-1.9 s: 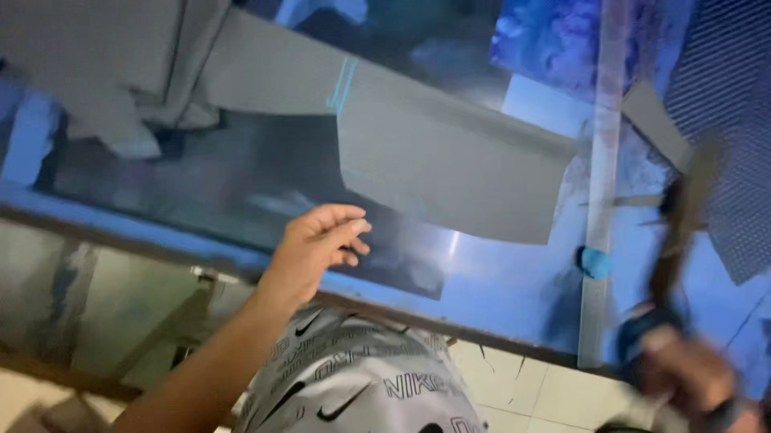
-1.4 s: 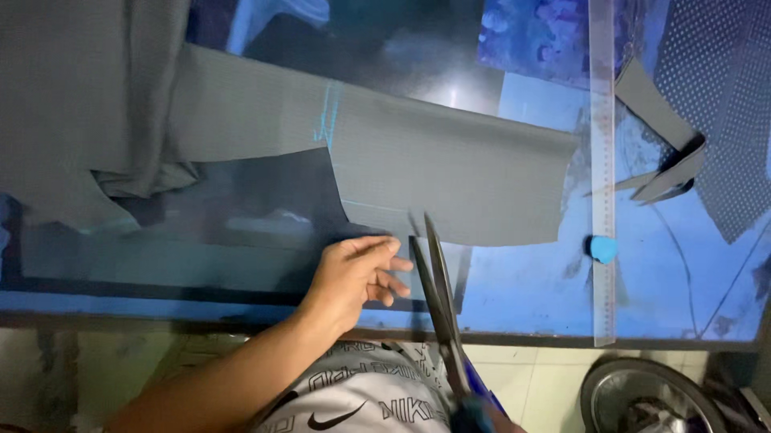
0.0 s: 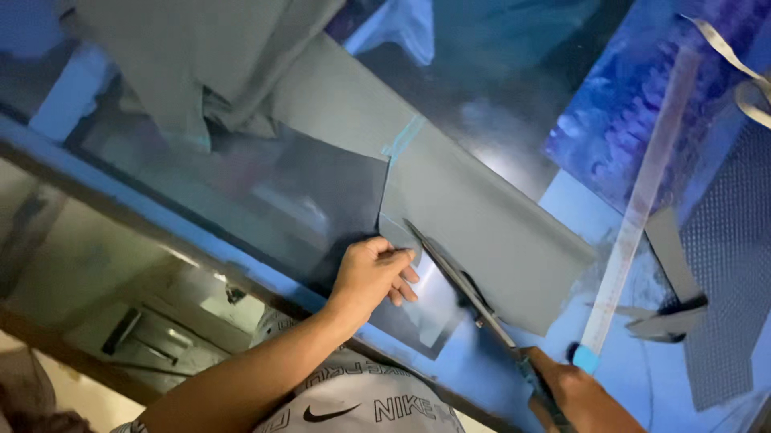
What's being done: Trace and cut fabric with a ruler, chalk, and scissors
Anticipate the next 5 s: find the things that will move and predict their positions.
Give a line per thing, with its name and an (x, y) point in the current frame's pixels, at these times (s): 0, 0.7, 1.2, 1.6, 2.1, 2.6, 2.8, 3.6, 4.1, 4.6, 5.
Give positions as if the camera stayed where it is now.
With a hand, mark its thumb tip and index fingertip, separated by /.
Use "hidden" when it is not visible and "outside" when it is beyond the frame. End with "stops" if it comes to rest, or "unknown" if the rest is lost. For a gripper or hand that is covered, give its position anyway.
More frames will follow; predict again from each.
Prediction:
large scissors with teal handles: (492, 319) (497, 282) (429, 338) (348, 269) (345, 214) (353, 207) (355, 244) (489, 388) (446, 409) (442, 390) (439, 366)
chalk-marked grey fabric panel: (482, 229) (484, 210) (478, 234) (478, 234) (478, 234) (478, 234) (478, 234) (452, 167) (410, 192) stops
large folded grey cloth: (205, 54) (205, 54) (205, 54) (205, 54) (205, 54) (205, 54) outside (321, 66) stops
left hand: (411, 253)/(408, 266) (416, 252)/(410, 263) (292, 166)/(273, 140) (374, 120)/(408, 109) (377, 120)/(404, 87) (376, 126)/(406, 86) (330, 67)/(348, 35) (461, 236)/(469, 186) (433, 250)/(438, 204) (474, 294)/(483, 298) (469, 298)/(477, 306)
right hand: (534, 398)/(513, 367) (567, 342)/(536, 335) (455, 395)/(438, 408) (297, 339)/(302, 342) (280, 272)/(289, 269) (304, 277)/(306, 263) (320, 326)/(320, 297) (442, 427)/outside outside outside outside

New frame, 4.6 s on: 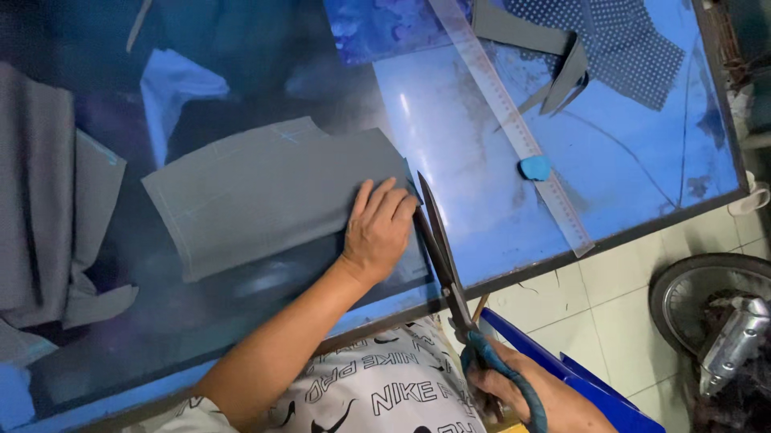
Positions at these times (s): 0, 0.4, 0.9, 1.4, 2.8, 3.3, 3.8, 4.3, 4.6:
large scissors with teal handles: (452, 291) (442, 276) (453, 300) (444, 277) (480, 251) (468, 238) (448, 259) (486, 239) (480, 237)
chalk-marked grey fabric panel: (277, 192) (277, 196) (285, 201) (288, 204) (282, 201) (279, 202) (289, 201) (282, 187) (287, 165)
small curved grey fabric scrap: hidden hidden hidden hidden hidden hidden hidden (445, 207) (465, 196)
left hand: (405, 207)/(413, 202) (402, 213)/(414, 212) (408, 229)/(416, 228) (410, 247)/(418, 244) (399, 233)/(347, 179) (399, 233)/(347, 179) (398, 233)/(347, 179) (304, 192)/(282, 143) (337, 222)/(311, 185)
right hand: (464, 371)/(476, 379) (456, 360)/(462, 357) (475, 375)/(474, 375) (459, 355)/(466, 352) (535, 308)/(516, 278) (529, 289)/(519, 277) (484, 324)/(484, 321) (488, 306)/(489, 299) (483, 306)/(482, 306)

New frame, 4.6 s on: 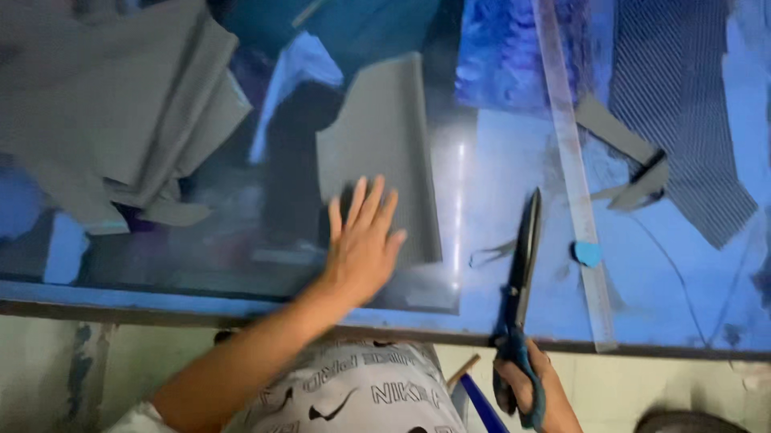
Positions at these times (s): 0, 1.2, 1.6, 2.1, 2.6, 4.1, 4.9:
large scissors with teal handles: (518, 295) (464, 386) (438, 335) (445, 325) (436, 313) (442, 278) (444, 242)
chalk-marked grey fabric panel: (379, 162) (386, 171) (383, 171) (382, 176) (381, 189) stops
left hand: (399, 227)/(391, 187) (433, 239)/(431, 197) (428, 237)/(431, 199) (428, 241)/(430, 199) (426, 259)/(429, 217) (428, 209)/(432, 160) (421, 198)/(430, 160)
right hand: (498, 358)/(495, 359) outside (447, 425)/(416, 372) (454, 405)/(429, 377) (439, 393)/(418, 369) (449, 360)/(421, 322) (443, 312)/(425, 299)

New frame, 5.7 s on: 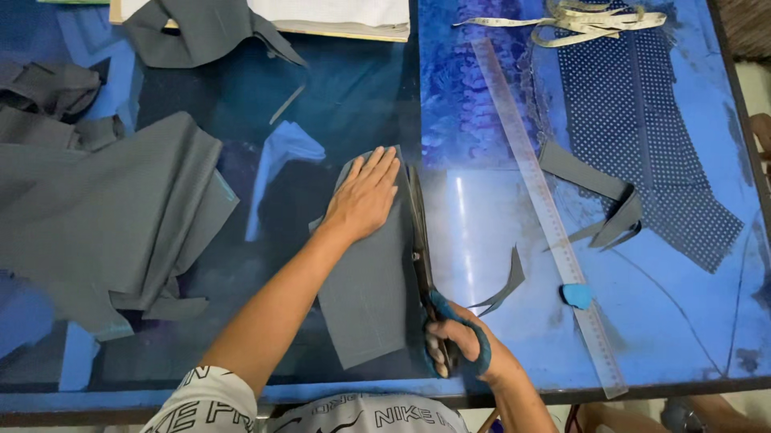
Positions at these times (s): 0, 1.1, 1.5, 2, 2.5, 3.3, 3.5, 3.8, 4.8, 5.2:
large scissors with teal handles: (420, 256) (409, 250) (431, 271) (478, 401) outside (425, 398) (423, 382) (417, 348) (407, 286) (405, 260)
chalk-marked grey fabric panel: (365, 259) (359, 269) (364, 270) (362, 244) (360, 244) (359, 239) (360, 239) (356, 245) (351, 242) (355, 238)
left hand: (395, 189)/(396, 159) (405, 210)/(399, 175) (400, 204)/(395, 172) (402, 237)/(402, 214) (392, 332)/(396, 322) (392, 329)/(394, 330) (391, 331)/(395, 332) (388, 332)/(391, 334) (372, 339)/(373, 330) (372, 339)/(373, 330)
right hand: (431, 328)/(438, 330) (409, 313)/(397, 316) (434, 333)/(430, 342) outside outside outside outside outside (400, 359)/(405, 355) (395, 326)/(401, 325)

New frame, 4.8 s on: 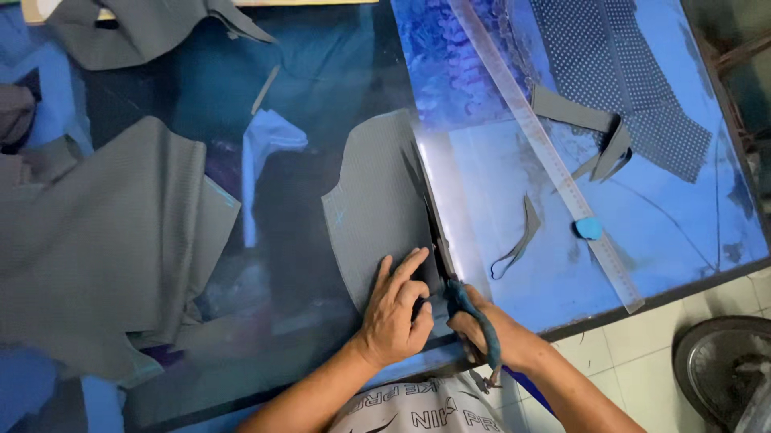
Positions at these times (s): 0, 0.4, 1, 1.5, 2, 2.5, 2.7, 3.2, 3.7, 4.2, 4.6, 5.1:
large scissors with teal handles: (442, 249) (438, 223) (427, 200) (451, 216) (532, 224) (489, 251) (470, 236) (423, 201) (425, 203) (503, 234) (559, 305) (543, 342)
chalk-marked grey fabric panel: (381, 216) (384, 212) (382, 217) (379, 213) (390, 225) (381, 242) (381, 242) (372, 238) (374, 236) (375, 230) (371, 209) (366, 202)
left hand: (426, 307)/(425, 298) (426, 307)/(425, 298) (423, 308)/(421, 302) (430, 294)/(427, 278) (423, 225)/(410, 184) (417, 215)/(406, 211) (411, 208)/(407, 208) (411, 203)/(406, 208) (413, 201)/(407, 201) (401, 201)/(385, 164) (405, 222)/(403, 214) (425, 291)/(427, 277)
right hand: (453, 320)/(456, 315) (445, 290)/(448, 288) (442, 265)/(448, 273) (463, 270)/(467, 271) (521, 277)/(519, 281) (493, 315)/(505, 323) (478, 303)/(486, 307) (435, 273)/(441, 269) (437, 268)/(439, 262) (497, 292)/(495, 289) (566, 376)/(562, 389) (559, 416)/(556, 422)

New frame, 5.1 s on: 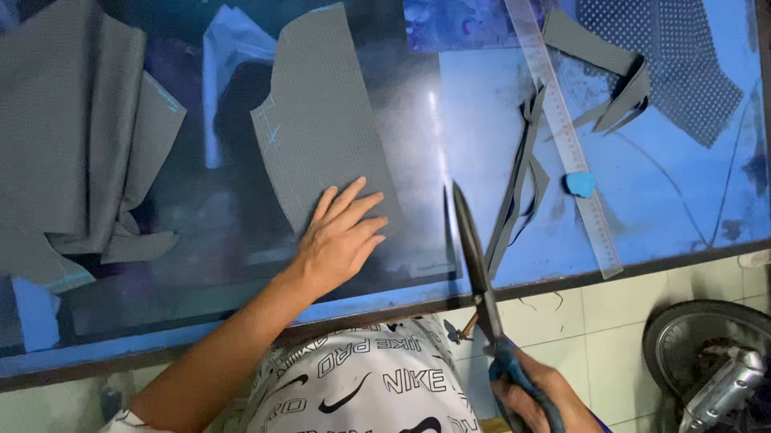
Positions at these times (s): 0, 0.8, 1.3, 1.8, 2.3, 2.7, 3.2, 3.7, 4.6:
large scissors with teal handles: (483, 301) (669, 181) (682, 105) stops
chalk-marked grey fabric panel: (325, 132) (327, 147) (362, 185) (335, 156) (351, 166) stops
long clear ruler: (555, 108) (555, 108) (555, 108) (555, 108) (562, 78) (590, 86) (607, 66) (390, 112) (382, 121)
blue tailor's chalk: (579, 184) (579, 184) (579, 184) (570, 179) (611, 165) (617, 193) (626, 204) (457, 195) (443, 83)
left hand: (379, 237)/(383, 222) (373, 161)/(349, 114) (403, 188)/(389, 142) (370, 151)/(332, 125) (395, 178)/(366, 143) (363, 114)/(356, 105) (384, 117)/(378, 101) (366, 76)/(351, 67) (376, 96)/(359, 65)
right hand: (496, 377)/(492, 381) (631, 223)/(648, 220) (651, 166)/(671, 136) (558, 184)/(589, 166) (601, 167)/(607, 175) (627, 189)/(623, 196) (629, 196)/(627, 208) (456, 196)/(452, 195) (447, 83)/(448, 91)

